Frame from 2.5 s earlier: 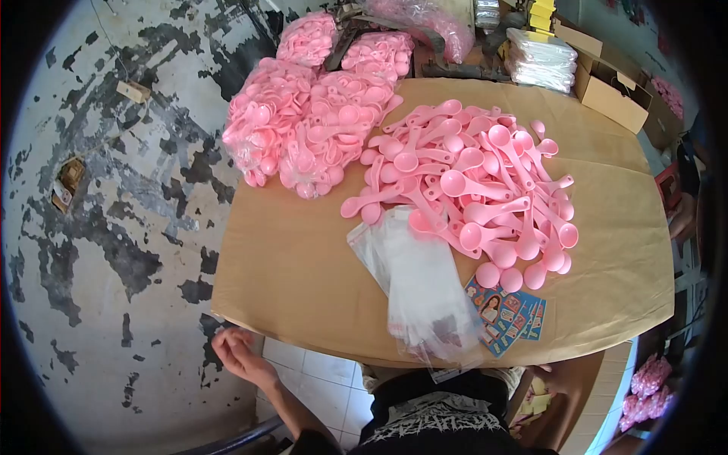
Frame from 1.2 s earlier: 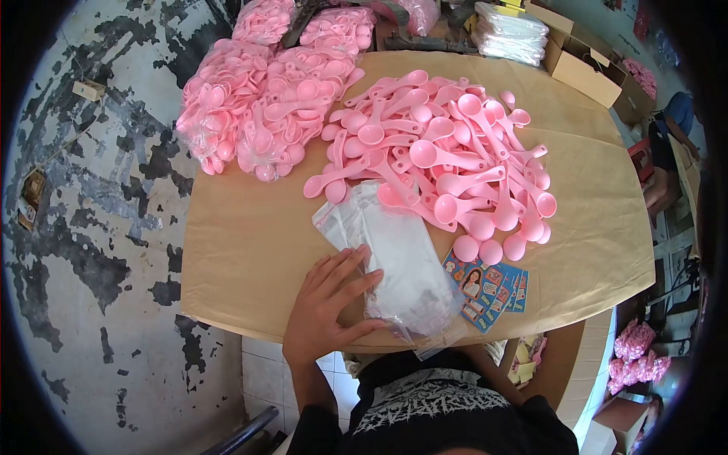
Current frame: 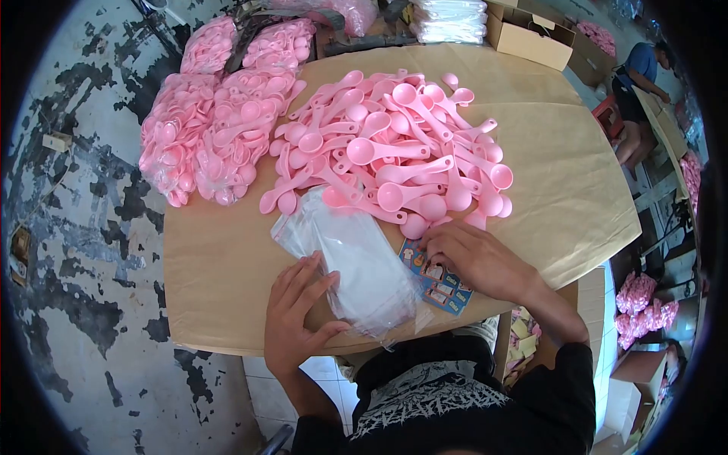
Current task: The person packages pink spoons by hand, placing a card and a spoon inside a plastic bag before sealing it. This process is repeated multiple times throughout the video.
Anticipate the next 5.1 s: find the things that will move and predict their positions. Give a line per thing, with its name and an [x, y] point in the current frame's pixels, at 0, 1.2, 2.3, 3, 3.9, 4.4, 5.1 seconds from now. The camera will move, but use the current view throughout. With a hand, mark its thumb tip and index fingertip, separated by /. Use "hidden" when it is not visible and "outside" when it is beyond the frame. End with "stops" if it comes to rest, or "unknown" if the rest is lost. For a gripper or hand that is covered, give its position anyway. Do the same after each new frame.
stack of blue printed cards: [438, 282] [438, 282] [438, 282] [439, 271] [466, 244] [481, 247] [481, 247]
clear plastic bag: hidden [369, 277] [394, 259] [213, 294] [241, 302] [243, 293] [239, 270]
blue printed card with yellow back: [432, 279] [432, 279] [432, 279] [434, 261] [466, 243] [481, 228] [395, 206]
left hand: [354, 326]/[333, 276] [369, 301]/[344, 272] [380, 286]/[346, 214] [243, 292]/[232, 245] [271, 291]/[258, 256] [271, 271]/[267, 244] [283, 246]/[287, 217]
right hand: [441, 262]/[434, 250] [393, 300]/[373, 239] [428, 236]/[404, 190] [456, 290]/[459, 241] [476, 276]/[464, 220] [488, 222]/[491, 208] [409, 214]/[399, 207]

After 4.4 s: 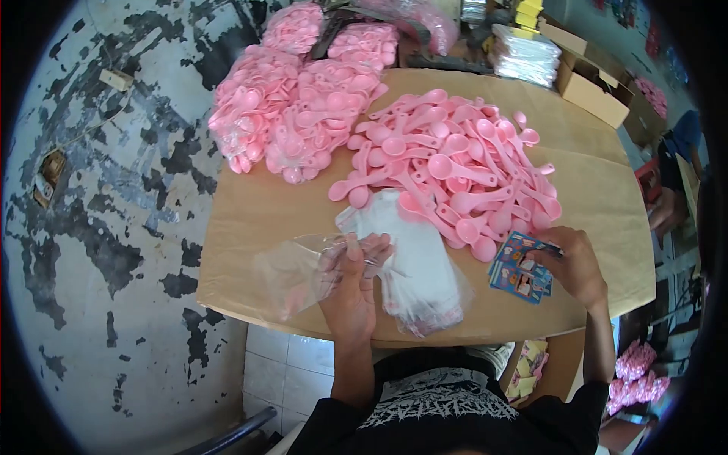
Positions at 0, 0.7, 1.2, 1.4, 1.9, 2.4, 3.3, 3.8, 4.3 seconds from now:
clear plastic bag: [313, 270] [321, 247] [309, 251] [326, 241] [402, 248] [400, 252] [394, 236] [548, 169] [540, 167]
blue printed card with yellow back: [526, 259] [472, 223] [430, 213] [435, 238] [417, 246] [369, 256] [357, 249] [517, 171] [548, 207]
pink plastic spoon: hidden hidden hidden hidden hidden hidden [477, 210] [566, 173] [531, 171]
left hand: [350, 255]/[347, 230] [372, 234]/[376, 209] [366, 222]/[361, 198] [387, 229]/[385, 208] [419, 240]/[395, 188] [377, 283]/[351, 233] [360, 257]/[333, 208] [439, 247]/[370, 167] [531, 216]/[531, 200]
right hand: [534, 254]/[539, 243] [486, 231]/[477, 224] [445, 227]/[439, 216] [445, 246]/[443, 237] [440, 249]/[431, 243] [470, 222]/[468, 221] [496, 206]/[481, 197] [583, 165]/[587, 159] [556, 125]/[541, 99]

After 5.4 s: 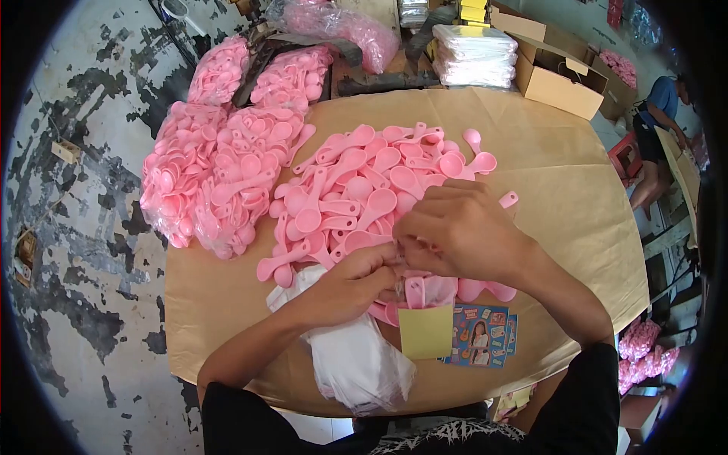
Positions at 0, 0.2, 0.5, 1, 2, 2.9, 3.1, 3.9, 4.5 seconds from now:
clear plastic bag: [427, 309] [427, 304] [428, 285] [433, 285] [450, 295] [447, 311] [453, 308] hidden hidden
blue printed card with yellow back: [427, 331] [427, 337] [431, 315] [435, 314] [450, 310] [443, 323] [450, 321] hidden hidden
pink plastic spoon: [415, 296] [415, 293] [417, 274] [426, 274] [439, 272] [442, 281] [447, 280] hidden hidden
left hand: [400, 271]/[425, 258] [407, 265]/[432, 240] [397, 246]/[418, 224] [399, 243]/[419, 231] [425, 264]/[442, 249] [437, 292]/[433, 277] [438, 308]/[442, 279] [341, 370]/[341, 363] [343, 388]/[338, 376]
right hand: [417, 247]/[414, 235] [451, 172]/[439, 168] [526, 137]/[512, 132] [476, 272]/[471, 259] [463, 261]/[450, 246] [495, 285]/[479, 294] [489, 274]/[484, 254] [412, 378]/[422, 358] [416, 331]/[409, 322]

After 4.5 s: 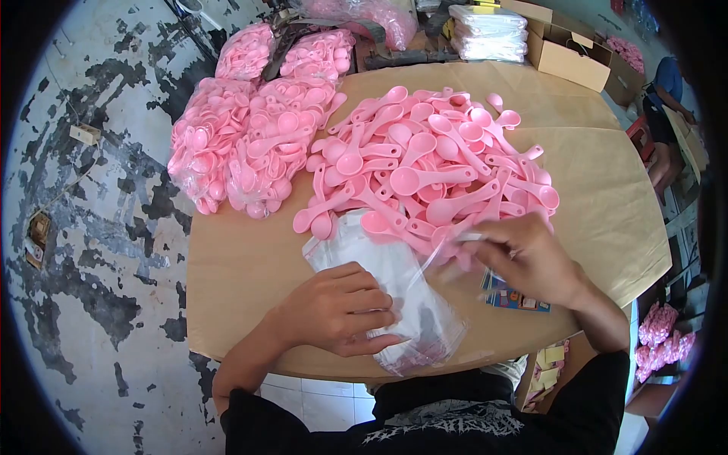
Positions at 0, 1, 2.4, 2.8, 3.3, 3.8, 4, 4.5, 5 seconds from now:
clear plastic bag: [438, 273] [354, 217] [393, 247] [368, 212] [348, 196] [377, 225] [454, 145] [450, 214] [455, 217]
blue printed card with yellow back: [512, 296] [518, 216] [380, 257] [341, 226] [327, 208] [368, 226] [438, 151] [450, 232] [453, 261]
pink plastic spoon: hidden hidden hidden hidden [469, 161] [415, 223] [511, 127] [442, 238] [443, 222]
left hand: [393, 334]/[389, 317] [378, 210]/[384, 195] [406, 252]/[393, 196] [377, 222]/[353, 182] [352, 201]/[326, 159] [396, 235]/[395, 197] [381, 235]/[384, 178] [486, 253]/[477, 186] [423, 186]/[438, 176]
right hand: [473, 251]/[464, 244] [531, 237]/[522, 221] [408, 242]/[400, 229] [459, 137]/[461, 120] [476, 160]/[469, 162] [442, 224]/[447, 212] [564, 100]/[565, 109] [445, 163]/[453, 146] [453, 156]/[443, 132]

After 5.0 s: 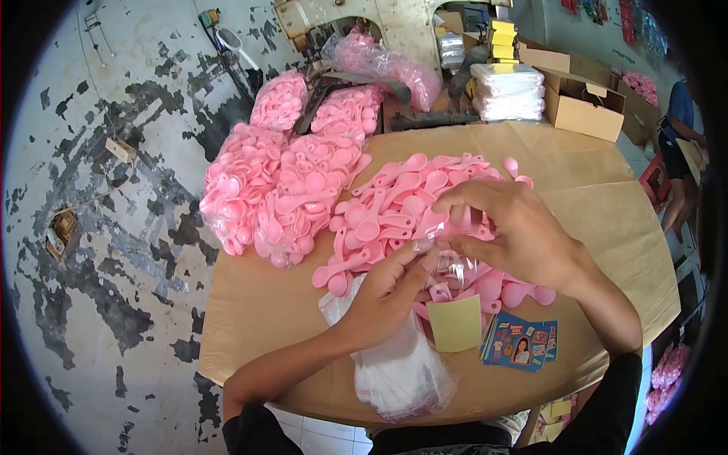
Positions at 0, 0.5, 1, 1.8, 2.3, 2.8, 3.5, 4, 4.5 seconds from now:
clear plastic bag: [453, 290] [450, 313] [449, 315] [450, 295] [461, 300] [466, 301] [458, 313] [482, 318] [545, 432]
blue printed card with yellow back: [455, 323] [453, 334] [456, 338] [460, 321] [465, 319] [466, 310] [458, 321] [484, 321] hidden
pink plastic spoon: [441, 293] [442, 305] [443, 307] [444, 288] [456, 282] [451, 274] [456, 279] [476, 274] hidden
left hand: [428, 260]/[444, 249] [434, 274]/[453, 270] [437, 282]/[456, 266] [436, 264]/[460, 261] [446, 277]/[464, 274] [449, 275]/[461, 257] [440, 286]/[451, 285] [447, 295]/[452, 267] [382, 351]/[384, 337]
right hand: [453, 238]/[446, 216] [459, 264]/[450, 246] [456, 245]/[463, 230] [508, 213]/[496, 199] [472, 290]/[461, 272] [486, 268]/[471, 262] [506, 286]/[481, 290] [500, 296]/[491, 269] [448, 372]/[457, 353]

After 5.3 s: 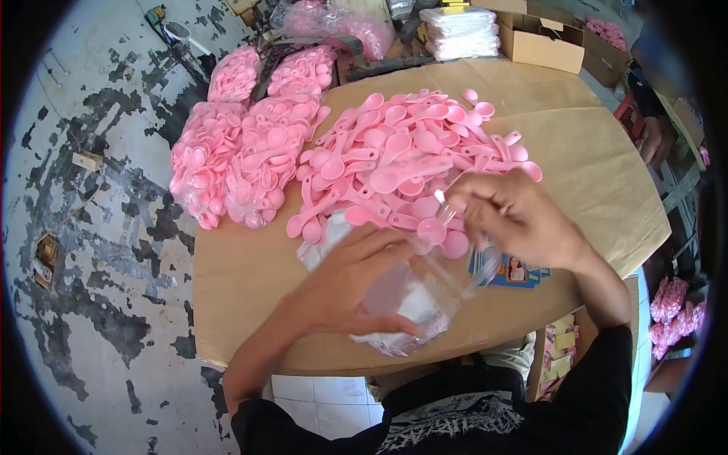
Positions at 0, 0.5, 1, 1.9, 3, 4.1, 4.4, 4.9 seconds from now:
clear plastic bag: [455, 253] [371, 198] [353, 208] [374, 213] [369, 202] [342, 195] [350, 195] [385, 196]
blue printed card with yellow back: [512, 272] [508, 261] [465, 214] [409, 214] [339, 212] [321, 197] [325, 197] [364, 205]
pink plastic spoon: hidden hidden hidden hidden [513, 133] [450, 161] [453, 173] [404, 183]
left hand: [421, 311]/[421, 258] [380, 187]/[402, 176] [381, 199]/[386, 186] [358, 198]/[389, 176] [357, 205]/[348, 170] [330, 183]/[327, 159] [332, 183]/[330, 158] [360, 205]/[369, 172]
right hand: [458, 212]/[448, 215] [518, 270]/[510, 235] [470, 230]/[456, 215] [415, 223]/[411, 218] [525, 142]/[522, 135] [475, 172]/[462, 160] [479, 175]/[467, 165] [437, 182]/[434, 166]

